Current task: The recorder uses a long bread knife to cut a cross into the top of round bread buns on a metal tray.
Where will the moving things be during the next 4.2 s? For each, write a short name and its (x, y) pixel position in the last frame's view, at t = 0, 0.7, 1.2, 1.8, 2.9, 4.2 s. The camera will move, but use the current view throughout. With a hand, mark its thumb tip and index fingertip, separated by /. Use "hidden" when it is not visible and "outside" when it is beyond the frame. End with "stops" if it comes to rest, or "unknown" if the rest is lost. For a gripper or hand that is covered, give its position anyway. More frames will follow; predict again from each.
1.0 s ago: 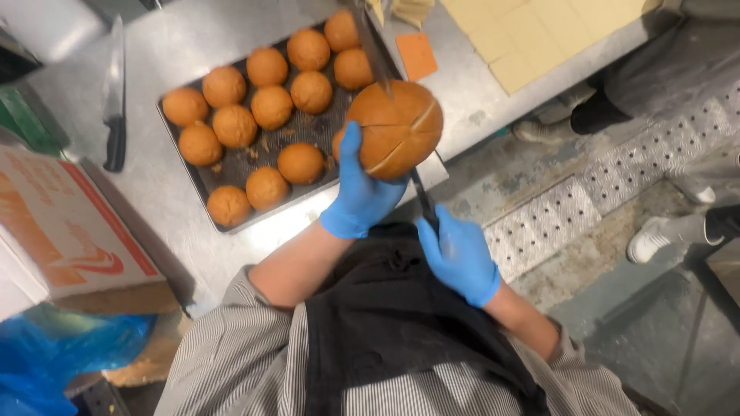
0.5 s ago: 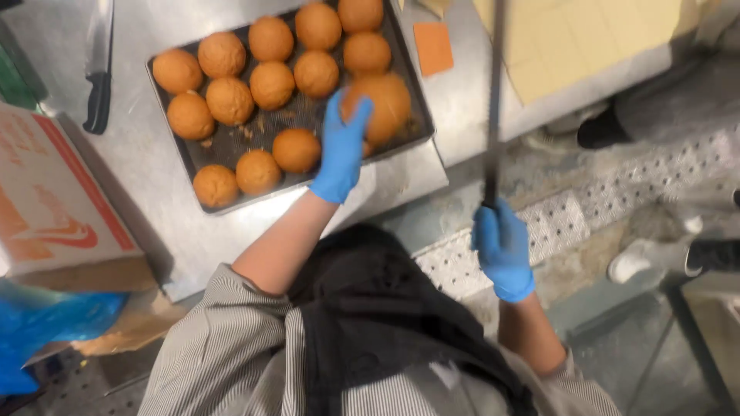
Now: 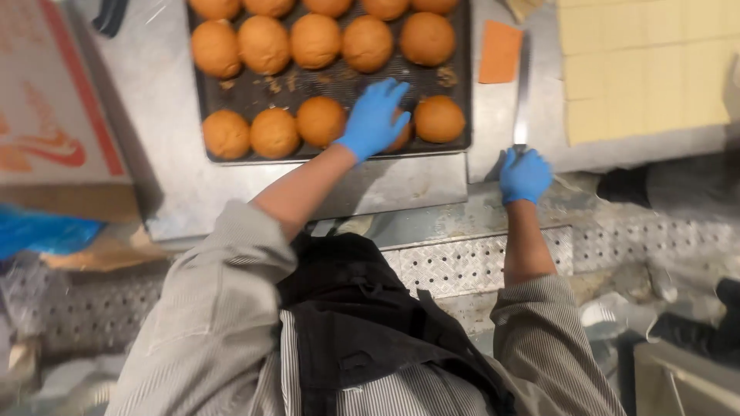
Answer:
round bread bun: (439, 119) (439, 119) (509, 295) outside hidden hidden
long black-handled bread knife: (523, 106) (538, 106) stops
metal tray of buns: (331, 64) (338, 80) (435, 182) (525, 364) outside outside
left hand: (402, 116)/(401, 84) (140, 83)/(179, 109) (269, 40)/(289, 77) (449, 200)/(440, 211) outside (481, 303)/(463, 297)
right hand: (509, 149)/(524, 154) (476, 147)/(459, 161) (476, 351)/(450, 343) outside outside outside

